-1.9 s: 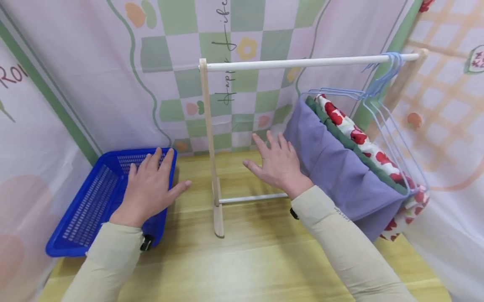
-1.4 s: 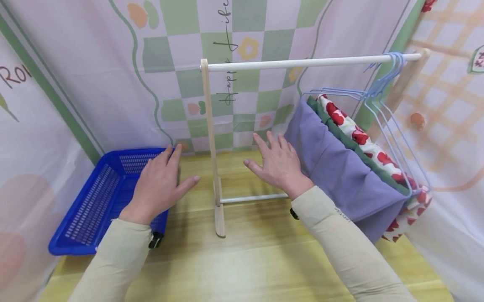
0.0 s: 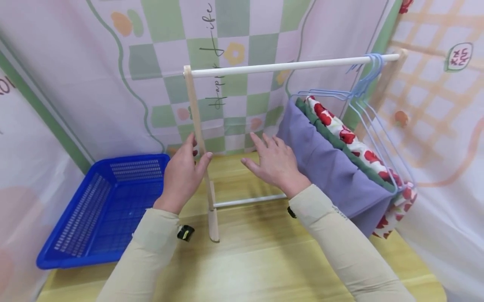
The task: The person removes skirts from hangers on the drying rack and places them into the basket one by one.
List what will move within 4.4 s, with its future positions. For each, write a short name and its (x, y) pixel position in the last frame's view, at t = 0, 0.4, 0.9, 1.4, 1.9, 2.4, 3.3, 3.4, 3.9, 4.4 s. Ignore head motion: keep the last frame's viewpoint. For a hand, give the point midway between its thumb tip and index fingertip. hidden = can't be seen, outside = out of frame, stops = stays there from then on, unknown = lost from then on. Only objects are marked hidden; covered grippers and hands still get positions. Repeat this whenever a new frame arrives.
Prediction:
right hand: (257, 146) (263, 140) (273, 129) (291, 116) (313, 105) (339, 99) (360, 99) (363, 100) (365, 104) (359, 103)

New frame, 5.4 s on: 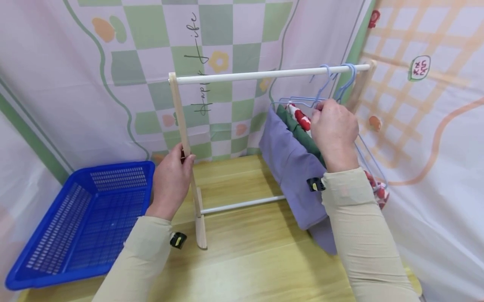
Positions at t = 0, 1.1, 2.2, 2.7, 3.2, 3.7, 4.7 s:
purple skirt: (296, 171) (284, 171) (272, 174) (270, 176) (270, 177) (262, 179) (252, 176)
light blue wire hanger: (315, 103) (296, 107) (281, 107) (277, 109) (274, 110) (266, 111) (258, 111)
right hand: (327, 109) (308, 112) (296, 113) (291, 116) (288, 117) (279, 118) (272, 117)

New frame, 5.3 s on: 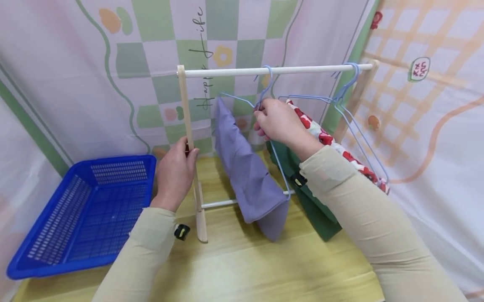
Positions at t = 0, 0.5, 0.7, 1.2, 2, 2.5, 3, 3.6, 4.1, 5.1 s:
purple skirt: (248, 172) (244, 176) (242, 178) (237, 181) (232, 181) (232, 182) (232, 181) (233, 182) (235, 182) (238, 181)
light blue wire hanger: (256, 107) (251, 107) (247, 109) (239, 110) (233, 110) stops
left hand: (205, 145) (205, 145) (205, 145) (205, 145) (204, 144) (204, 143) (205, 143) (198, 143) (225, 159) (228, 175)
right hand: (266, 116) (259, 117) (256, 118) (248, 119) stops

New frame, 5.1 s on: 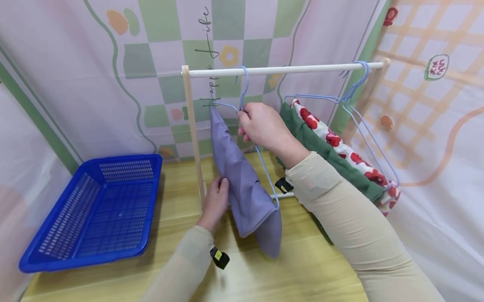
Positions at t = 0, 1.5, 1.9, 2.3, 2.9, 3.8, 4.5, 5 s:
purple skirt: (242, 182) (239, 183) (239, 183) (242, 186) (244, 187) (248, 188) stops
light blue wire hanger: (240, 110) (239, 111) (239, 110) (243, 110) (249, 109) (261, 107) (265, 106) (266, 107)
right hand: (249, 119) (249, 119) (248, 118) (252, 118) (262, 117) (274, 114) (277, 114) (278, 114)

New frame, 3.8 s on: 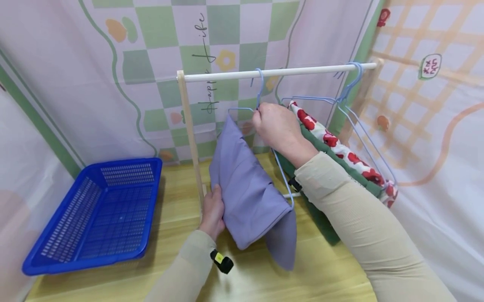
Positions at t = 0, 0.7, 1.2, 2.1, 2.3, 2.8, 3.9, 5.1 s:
purple skirt: (247, 190) (248, 191) (249, 190) (244, 191) (242, 191) (239, 191) (227, 190) (214, 187)
left hand: (229, 185) (226, 182) (223, 180) (213, 176) (211, 175) (204, 172) (185, 166) (157, 161)

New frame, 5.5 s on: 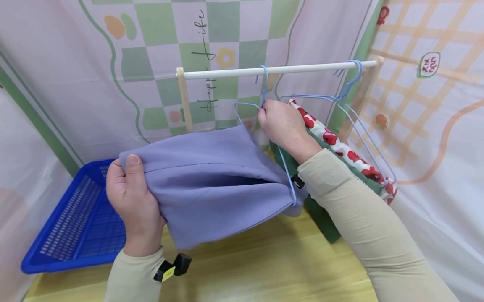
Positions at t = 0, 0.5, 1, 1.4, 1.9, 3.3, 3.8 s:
purple skirt: (210, 185) (207, 182) (204, 182) (200, 181) (199, 183) (197, 196) (193, 196)
left hand: (147, 157) (140, 154) (133, 155) (129, 154) (124, 156) (119, 154) (112, 155)

